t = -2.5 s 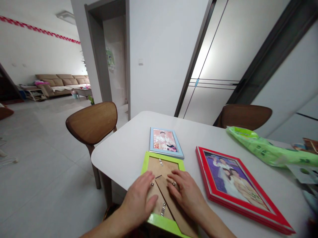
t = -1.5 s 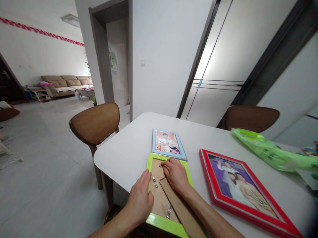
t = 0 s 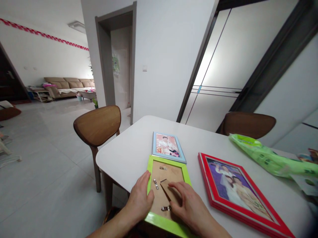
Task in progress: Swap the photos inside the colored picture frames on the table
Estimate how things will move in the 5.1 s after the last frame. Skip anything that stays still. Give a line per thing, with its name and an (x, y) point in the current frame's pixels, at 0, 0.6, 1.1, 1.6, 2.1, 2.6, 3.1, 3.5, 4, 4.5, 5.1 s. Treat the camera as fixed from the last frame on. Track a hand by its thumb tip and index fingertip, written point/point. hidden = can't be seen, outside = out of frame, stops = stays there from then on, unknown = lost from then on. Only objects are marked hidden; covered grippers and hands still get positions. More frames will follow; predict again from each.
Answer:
lime green picture frame: (170, 193) (172, 196) (172, 193) (172, 190) (177, 191) (173, 193) (172, 190) stops
larger brown backing board with stand: (169, 192) (157, 185) (155, 179) (128, 169) (127, 166) stops
photo of girl in yellow dress with cream card back: hidden (178, 183) (178, 183) (178, 183) (177, 187) (143, 176) (143, 180) (152, 166) (179, 190) (174, 190) (171, 191)
left hand: (150, 192)/(150, 173) (149, 174)/(153, 178) (146, 172)/(147, 175) (119, 166)/(118, 159) (195, 228)/(196, 197) (127, 187)/(129, 169) (131, 199)/(134, 181) (149, 183)/(154, 168) (158, 193)/(156, 176) (164, 216)/(166, 195) (129, 199)/(137, 178)
right hand: (176, 202)/(169, 187) (180, 183)/(176, 176) (179, 193)/(172, 185) (190, 187)/(189, 170) (194, 178)/(196, 166) (190, 185)/(189, 173) (170, 178)/(171, 168) (163, 165)/(159, 160) (189, 180)/(184, 168) (184, 174)/(178, 170) (171, 175)/(171, 169)

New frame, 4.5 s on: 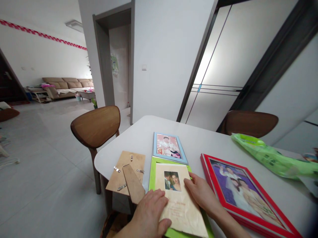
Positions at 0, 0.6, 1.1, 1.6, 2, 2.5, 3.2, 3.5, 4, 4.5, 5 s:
larger brown backing board with stand: (128, 173) (126, 173) (132, 173) (175, 193) stops
left hand: (167, 225)/(168, 202) (129, 206)/(137, 183) (127, 191)/(128, 177) (172, 226)/(173, 208) outside/(172, 211) outside/(170, 212) outside/(167, 219) outside/(166, 223) outside/(165, 222) outside/(165, 222) outside/(169, 216)
right hand: (186, 178)/(180, 173) (173, 179)/(173, 172) (144, 196)/(140, 176) unknown

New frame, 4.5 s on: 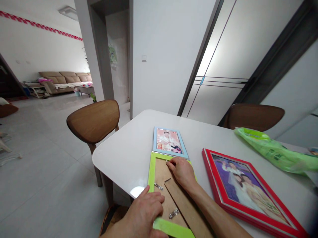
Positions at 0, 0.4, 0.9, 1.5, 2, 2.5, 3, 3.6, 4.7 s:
lime green picture frame: (173, 190) (174, 192) (174, 192) (175, 191) (189, 187) (300, 192) (251, 186) (246, 185) (246, 185)
larger brown backing board with stand: (172, 190) (172, 190) (172, 190) (172, 190) (186, 184) (213, 169) hidden hidden hidden
photo of girl in yellow dress with cream card back: hidden hidden hidden hidden hidden (312, 191) (253, 185) (246, 184) (246, 184)
light blue picture frame: (169, 142) (169, 142) (169, 142) (169, 142) (169, 142) (169, 142) (169, 142) (170, 166) (159, 177)
pink photo of person in white with cream card back: (169, 141) (169, 141) (169, 141) (169, 141) (169, 141) (169, 141) (169, 141) (170, 163) hidden
left hand: outside/(163, 219) outside/(168, 212) outside/(166, 216) outside/(165, 218) outside/(183, 221) (285, 227)/(236, 177) (222, 200)/(222, 197) (180, 208)/(175, 182) (142, 202)/(140, 186)
right hand: (169, 162)/(170, 166) (168, 161)/(169, 164) (170, 159)/(170, 159) (185, 228)/(171, 226) (221, 199)/(209, 188) unknown

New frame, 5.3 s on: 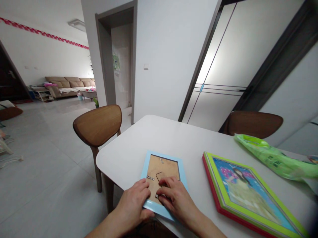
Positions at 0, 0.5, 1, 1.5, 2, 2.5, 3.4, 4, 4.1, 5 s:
light blue picture frame: (163, 183) (163, 182) (164, 184) (165, 185) (165, 185) (170, 187) (173, 184) stops
smaller brown backing board with stand: (163, 181) (163, 181) (163, 181) (163, 181) (163, 181) (169, 179) (130, 174) (124, 169) stops
pink photo of person in white with cream card back: hidden hidden hidden hidden hidden hidden (172, 182) (146, 169) (144, 171) (153, 159)
left hand: (153, 216)/(152, 199) (150, 213)/(151, 199) (150, 215)/(149, 200) (153, 218)/(151, 199) (154, 218)/(153, 201) (156, 203)/(154, 180) (129, 174)/(127, 160) (137, 173)/(139, 160) (131, 178)/(132, 166) (147, 167)/(148, 155)
right hand: (162, 197)/(157, 198) (149, 176)/(150, 178) (165, 174)/(161, 171) (169, 167)/(165, 168) (165, 164)/(163, 160) (175, 186)/(170, 174) (191, 178)/(190, 165) (189, 180)/(190, 168) (189, 182)/(189, 170) (167, 164)/(168, 156)

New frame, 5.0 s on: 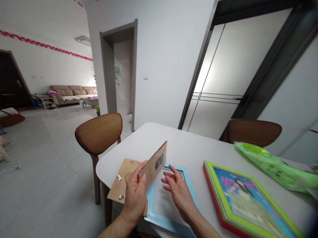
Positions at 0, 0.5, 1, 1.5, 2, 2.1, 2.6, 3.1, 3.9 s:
light blue picture frame: (172, 198) (172, 198) (172, 198) (172, 198) (172, 198) (172, 198) (169, 190) stops
smaller brown backing board with stand: (127, 180) (127, 180) (127, 180) (127, 180) (132, 179) (139, 178) (169, 188) (170, 190) (171, 191)
pink photo of person in white with cream card back: (153, 168) (177, 195) (172, 193) (170, 193) (174, 192) (174, 192) hidden hidden hidden
left hand: (147, 176)/(148, 164) (161, 212)/(163, 193) (164, 224)/(166, 208) (155, 225)/(159, 202) (122, 198)/(127, 183) (133, 200)/(135, 184) (167, 217)/(167, 209) (167, 227)/(164, 211) (161, 226)/(161, 210)
right hand: (167, 173)/(168, 165) (186, 185)/(185, 173) (181, 182)/(181, 173) (175, 185)/(175, 179) (137, 201)/(134, 187) (150, 202)/(146, 189) (185, 214)/(179, 203) (185, 187)/(180, 184) (173, 225)/(164, 207)

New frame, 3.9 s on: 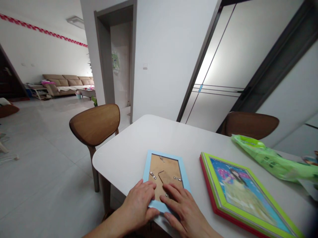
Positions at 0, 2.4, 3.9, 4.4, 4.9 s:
lime green picture frame: (241, 189) (241, 189) (170, 146) (176, 153) (176, 153)
light blue picture frame: (167, 182) (271, 175) (175, 137) (176, 143) (176, 143)
pink photo of person in white with cream card back: hidden (273, 173) (175, 136) (177, 140) (177, 140)
red picture frame with family photo: (234, 208) (234, 208) (174, 155) (172, 159) (172, 159)
left hand: (157, 213)/(157, 199) (308, 235)/(253, 169) (163, 151)/(164, 147) (186, 137)/(170, 111) (167, 120)/(177, 139)
right hand: (168, 212)/(160, 196) (280, 182)/(272, 171) unknown

